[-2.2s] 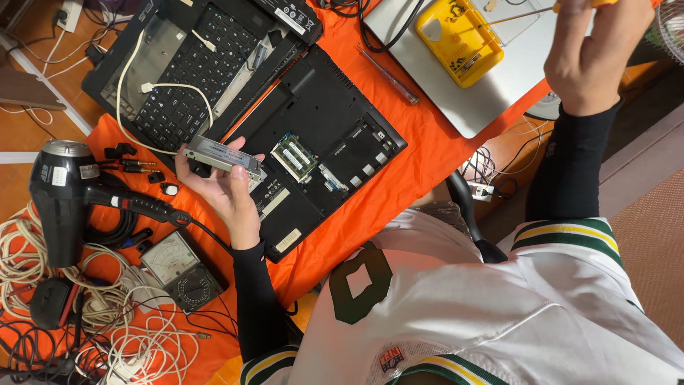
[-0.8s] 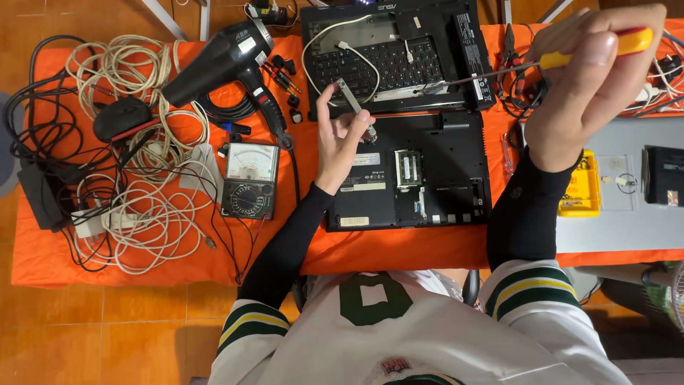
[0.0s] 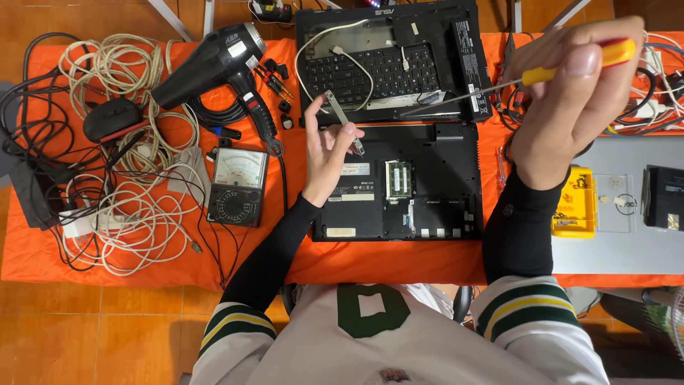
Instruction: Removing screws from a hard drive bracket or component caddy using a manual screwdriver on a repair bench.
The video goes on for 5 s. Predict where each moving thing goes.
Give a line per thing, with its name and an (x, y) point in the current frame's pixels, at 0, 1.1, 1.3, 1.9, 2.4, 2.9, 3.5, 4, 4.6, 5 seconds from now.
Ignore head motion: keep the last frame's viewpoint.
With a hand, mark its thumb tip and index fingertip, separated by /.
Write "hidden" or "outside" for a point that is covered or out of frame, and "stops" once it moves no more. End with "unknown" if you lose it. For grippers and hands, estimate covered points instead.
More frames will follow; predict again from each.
long yellow and red screwdriver: (524, 79) (518, 82) (516, 84) (512, 85) (511, 86) (507, 87) (509, 86) (492, 88) (448, 100) (442, 102)
left hand: (349, 127)/(325, 96) (354, 126)/(335, 95) (354, 126)/(334, 94) (355, 126)/(337, 95) (355, 127)/(339, 96) (357, 128)/(341, 97) (357, 129)/(342, 97) (357, 129)/(334, 98) (362, 133)/(335, 98) (364, 134)/(339, 98)
right hand: (589, 56)/(565, 68) (580, 51)/(553, 67) (580, 52)/(552, 67) (572, 51)/(548, 69) (571, 51)/(547, 69) (567, 53)/(543, 69) (569, 52)/(543, 68) (545, 59)/(525, 73) (474, 75)/(470, 82) (464, 80)/(462, 85)

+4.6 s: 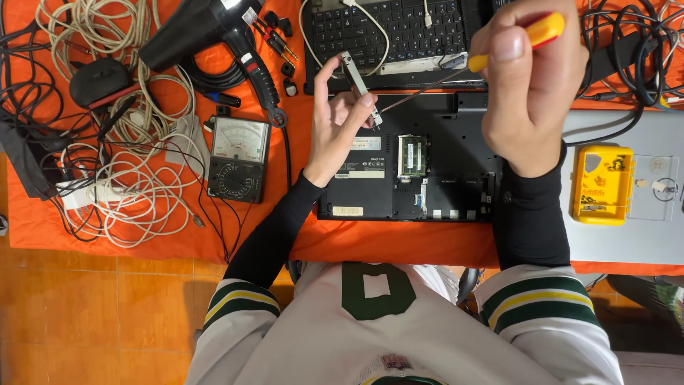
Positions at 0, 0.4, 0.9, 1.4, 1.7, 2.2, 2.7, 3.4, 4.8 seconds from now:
long yellow and red screwdriver: (472, 66) (464, 68) (459, 71) (451, 78) (452, 81) (452, 74) (447, 76) (429, 91) (430, 94)
left hand: (367, 100)/(337, 56) (369, 101)/(342, 56) (370, 101)/(345, 57) (373, 103)/(346, 59) (374, 104)/(350, 60) stops
right hand: (511, 34)/(504, 42) (496, 40)/(493, 46) (488, 46)/(485, 50) (463, 54)/(474, 54) (450, 55)/(478, 29) (467, 58)/(478, 9) (457, 63)/(463, 19) (422, 87)/(429, 54) (426, 94)/(432, 61)

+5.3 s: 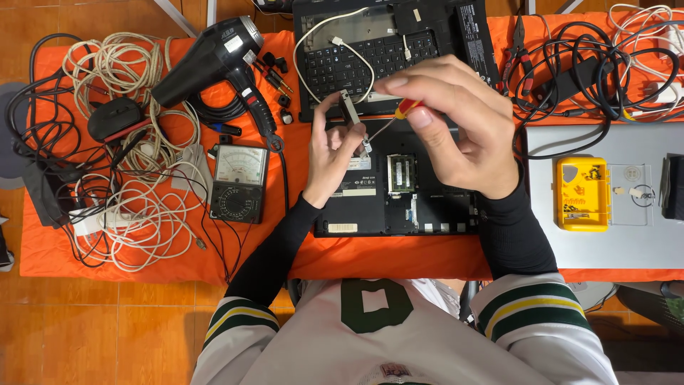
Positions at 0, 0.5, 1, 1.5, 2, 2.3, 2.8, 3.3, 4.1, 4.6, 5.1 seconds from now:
long yellow and red screwdriver: (399, 113) (395, 114) (392, 120) (395, 122) (393, 123) (395, 116) (393, 120) stops
right hand: (392, 119)/(396, 91) (393, 115)/(394, 91) (391, 122)/(392, 99) (387, 127)/(389, 101) (387, 129)/(391, 104) (396, 115)/(393, 95) (394, 124)/(390, 96) (386, 133)/(389, 104) (388, 130)/(388, 104) (386, 131)/(385, 107) (383, 133)/(382, 106)

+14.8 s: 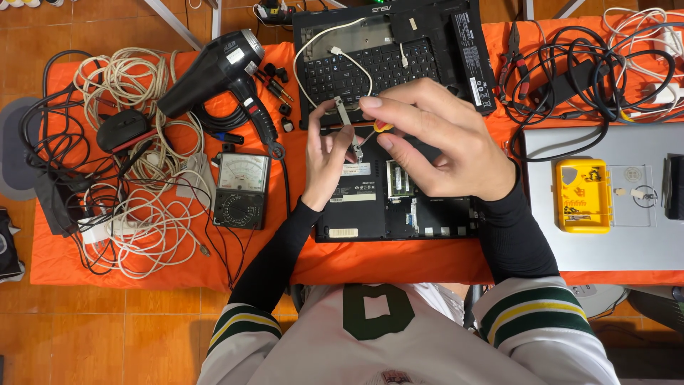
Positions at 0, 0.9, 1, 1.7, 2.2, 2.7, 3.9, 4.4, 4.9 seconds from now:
long yellow and red screwdriver: (378, 127) (380, 121) (381, 120) (380, 123) (383, 123) (385, 122) hidden hidden (520, 306)
right hand: (383, 137)/(369, 105) (389, 126)/(372, 89) (389, 122)/(373, 88) (385, 127)/(368, 92) (390, 127)/(378, 102) (395, 125)/(385, 104) unknown

